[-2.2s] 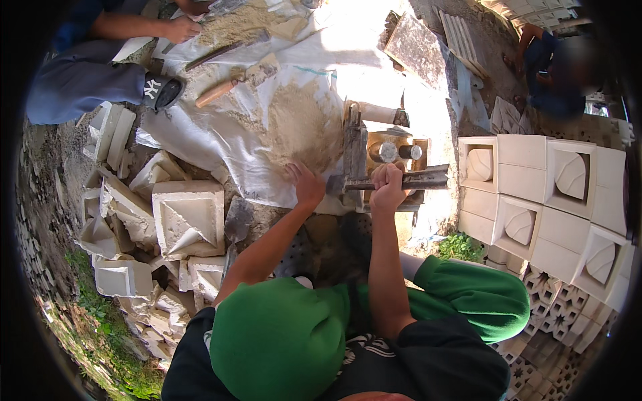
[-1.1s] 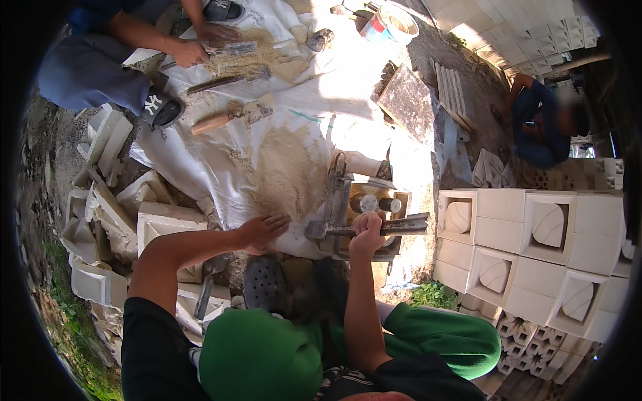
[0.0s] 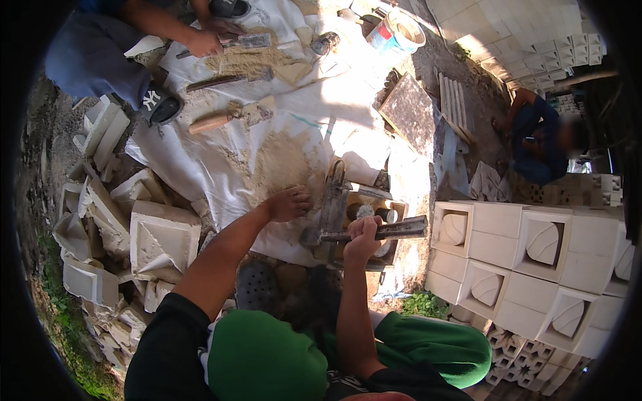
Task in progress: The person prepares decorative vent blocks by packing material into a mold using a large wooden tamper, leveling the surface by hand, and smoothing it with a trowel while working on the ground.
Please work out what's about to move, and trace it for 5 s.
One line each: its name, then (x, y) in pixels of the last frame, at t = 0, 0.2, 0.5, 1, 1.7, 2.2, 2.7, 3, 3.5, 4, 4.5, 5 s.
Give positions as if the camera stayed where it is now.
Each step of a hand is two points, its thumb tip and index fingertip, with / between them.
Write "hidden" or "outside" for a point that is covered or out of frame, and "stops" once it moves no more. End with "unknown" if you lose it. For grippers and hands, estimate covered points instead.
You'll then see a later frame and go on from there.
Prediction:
long tamper with block head: (367, 233) (369, 231) (369, 231) (355, 231) (349, 223) (350, 225) (350, 221) (352, 221) (352, 228) (354, 234) (364, 226) (361, 227)
left hand: (299, 216)/(303, 213) (296, 197)/(303, 196) (296, 177)/(307, 168) (291, 167)/(281, 138) (279, 165)/(279, 157) (273, 162)/(283, 152) (275, 172)/(279, 164) (270, 173)/(272, 168) (260, 218)/(268, 207) (284, 205)/(293, 192) (287, 191)/(293, 185) (277, 210)/(286, 203)
right hand: (369, 217)/(369, 228) (371, 216)/(370, 228) (368, 216)/(369, 226) (345, 215)/(347, 227) (341, 206)/(343, 217) (344, 209)/(346, 219) (340, 205)/(343, 215) (346, 205)/(346, 214) (345, 211)/(348, 223) (348, 216)/(351, 231) (362, 208)/(366, 222) (357, 209)/(358, 222)

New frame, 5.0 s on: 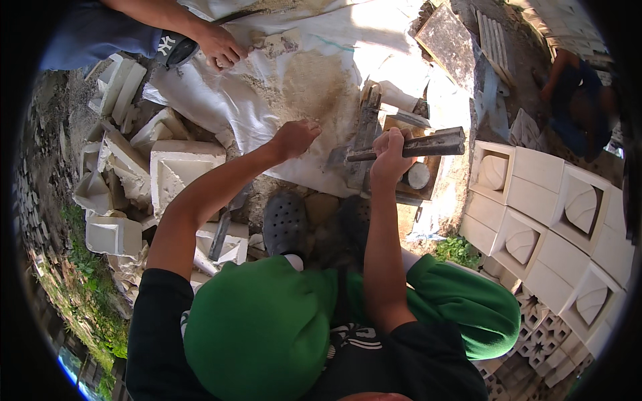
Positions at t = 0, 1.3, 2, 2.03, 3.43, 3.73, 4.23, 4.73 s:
long tamper with block head: (398, 149) (378, 128) (351, 142) (345, 143) (330, 139) (334, 132) (336, 136) (343, 130)
left hand: (307, 137)/(316, 130) (290, 172)/(280, 150) (302, 190)/(284, 166) (302, 189)/(283, 165) (274, 172)/(255, 170) (272, 172)/(258, 169) stops
right hand: (394, 129)/(394, 143) (368, 111)/(373, 129) (331, 125)/(341, 142) (327, 126)/(336, 143) (309, 125)/(315, 140) (310, 118)/(311, 134) (304, 123)/(311, 140) (303, 119)/(315, 139)

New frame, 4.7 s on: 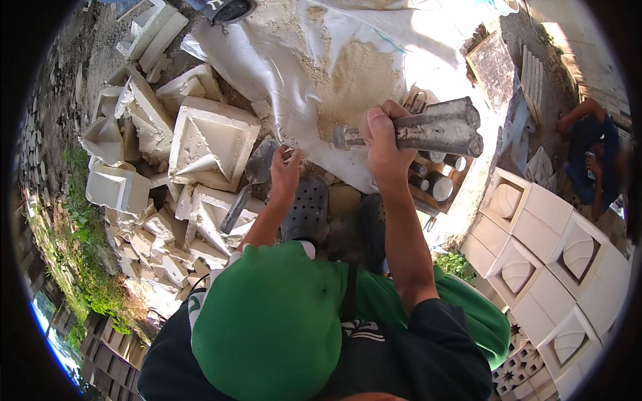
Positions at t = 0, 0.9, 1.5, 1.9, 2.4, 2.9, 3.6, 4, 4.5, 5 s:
long tamper with block head: (404, 132) (392, 125) (404, 139) (394, 130) (388, 129) (380, 139) (403, 152) (404, 155) (384, 143) (395, 135)
left hand: (297, 151)/(291, 147) (314, 127)/(316, 111) (312, 133)/(315, 122) (316, 152)/(316, 136) (310, 152)/(311, 134) stops
right hand: (368, 111)/(375, 134) (373, 107)/(382, 126) (396, 122)/(402, 139) (376, 113)/(385, 132) (368, 114)/(374, 130) (363, 126)/(370, 141) (374, 127)/(381, 146) (374, 129)/(383, 149) (374, 123)/(378, 141) (379, 118)/(386, 136)

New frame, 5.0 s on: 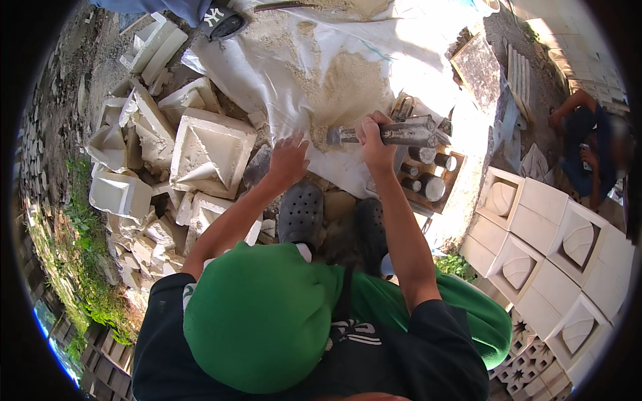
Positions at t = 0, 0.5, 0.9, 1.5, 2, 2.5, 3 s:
long tamper with block head: (384, 134) (491, 108) (501, 126) (461, 134) (452, 135) (449, 138) (446, 138)
left hand: (305, 162)/(308, 142) (315, 155)/(325, 148) (299, 165)/(297, 151) (345, 118)/(317, 128) (345, 115)/(312, 117) (344, 95)/(316, 97) (353, 91)/(330, 78)
right hand: (367, 119)/(375, 135) (472, 92)/(482, 114) (491, 111)/(498, 131) (474, 121)/(474, 136) (462, 124)/(462, 137) (455, 127)/(457, 139) (446, 127)/(450, 139)

